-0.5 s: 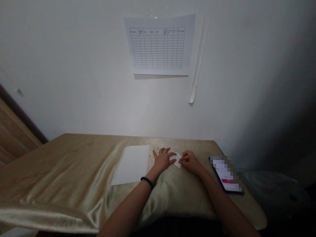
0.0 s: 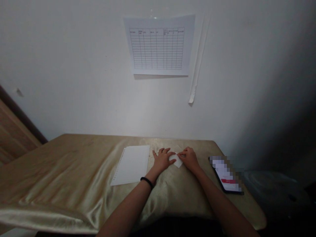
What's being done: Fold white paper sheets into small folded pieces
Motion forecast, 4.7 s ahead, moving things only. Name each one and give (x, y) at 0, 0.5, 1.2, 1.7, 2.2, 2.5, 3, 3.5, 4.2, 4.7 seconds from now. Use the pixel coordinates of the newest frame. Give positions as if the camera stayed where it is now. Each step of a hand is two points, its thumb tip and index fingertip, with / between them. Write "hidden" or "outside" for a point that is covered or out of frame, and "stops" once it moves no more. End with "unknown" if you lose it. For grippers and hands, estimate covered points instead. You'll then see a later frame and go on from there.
right hand: (179, 155)/(178, 155) (179, 156)/(179, 156) (179, 154)/(176, 152) (179, 157)/(178, 158) (179, 160)/(179, 160) (179, 163)/(179, 163) (179, 166)/(181, 166) (179, 160)/(179, 160) (180, 154)/(179, 152) (180, 157)/(178, 154)

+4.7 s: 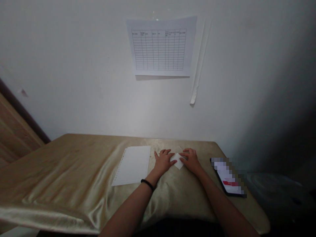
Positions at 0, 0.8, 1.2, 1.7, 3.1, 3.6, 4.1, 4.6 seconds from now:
small folded white paper: (178, 161) (179, 159) (185, 152) (175, 155) (177, 157) stops
left hand: (176, 161)/(175, 154) (177, 160)/(176, 153) (176, 159)/(175, 151) (175, 158)/(174, 151) (175, 163)/(173, 160) (174, 160)/(172, 162) (174, 160)/(174, 158) (175, 160)/(176, 160)
right hand: (181, 158)/(179, 155) (181, 156)/(181, 157) (186, 151)/(187, 152) (179, 158)/(179, 158) (183, 161)/(181, 161) (183, 159)/(182, 160) (182, 157)/(179, 155) (182, 158)/(179, 154)

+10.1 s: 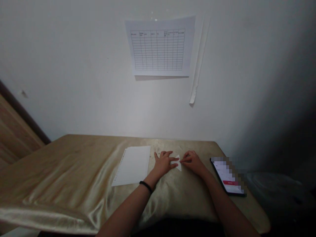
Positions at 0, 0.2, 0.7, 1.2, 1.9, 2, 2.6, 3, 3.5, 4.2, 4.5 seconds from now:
right hand: (182, 162)/(180, 162) (182, 162)/(180, 161) (182, 159)/(180, 158) (181, 157)/(179, 155) (181, 158)/(180, 159) (181, 159)/(180, 159) (181, 163)/(180, 164) (181, 166)/(180, 166) stops

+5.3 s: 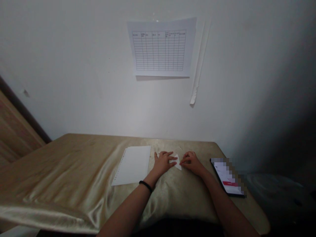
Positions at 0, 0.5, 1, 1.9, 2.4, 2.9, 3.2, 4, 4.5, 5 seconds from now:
small folded white paper: (178, 163) (178, 163) (177, 163) (177, 163) (177, 162) (177, 162) (177, 162) (174, 162) (175, 157) (177, 155)
left hand: (176, 164)/(177, 159) (176, 164)/(177, 159) (176, 164)/(176, 159) (176, 164)/(176, 159) (176, 164)/(176, 159) (176, 164)/(176, 159) (175, 162)/(177, 158) (173, 159)/(171, 156) (175, 155)/(172, 155) (176, 158)/(175, 156)
right hand: (181, 165)/(181, 164) (182, 167)/(182, 167) (182, 161)/(180, 160) (181, 157)/(179, 157) (181, 161)/(180, 161) (182, 168)/(182, 167) (183, 168)/(183, 167) (179, 164)/(176, 160) (179, 159)/(177, 157) (179, 157)/(177, 158)

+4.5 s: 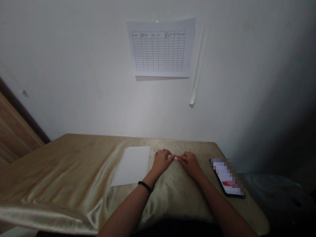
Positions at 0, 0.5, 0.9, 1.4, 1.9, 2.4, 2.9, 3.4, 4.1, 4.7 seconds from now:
left hand: (175, 156)/(172, 156) (175, 158)/(174, 156) (177, 158)/(176, 155) (178, 160)/(178, 156) (177, 159)/(178, 155) (174, 159)/(176, 153) (172, 159)/(174, 155) (170, 159)/(173, 157) (170, 163)/(172, 162) (171, 161)/(173, 158)

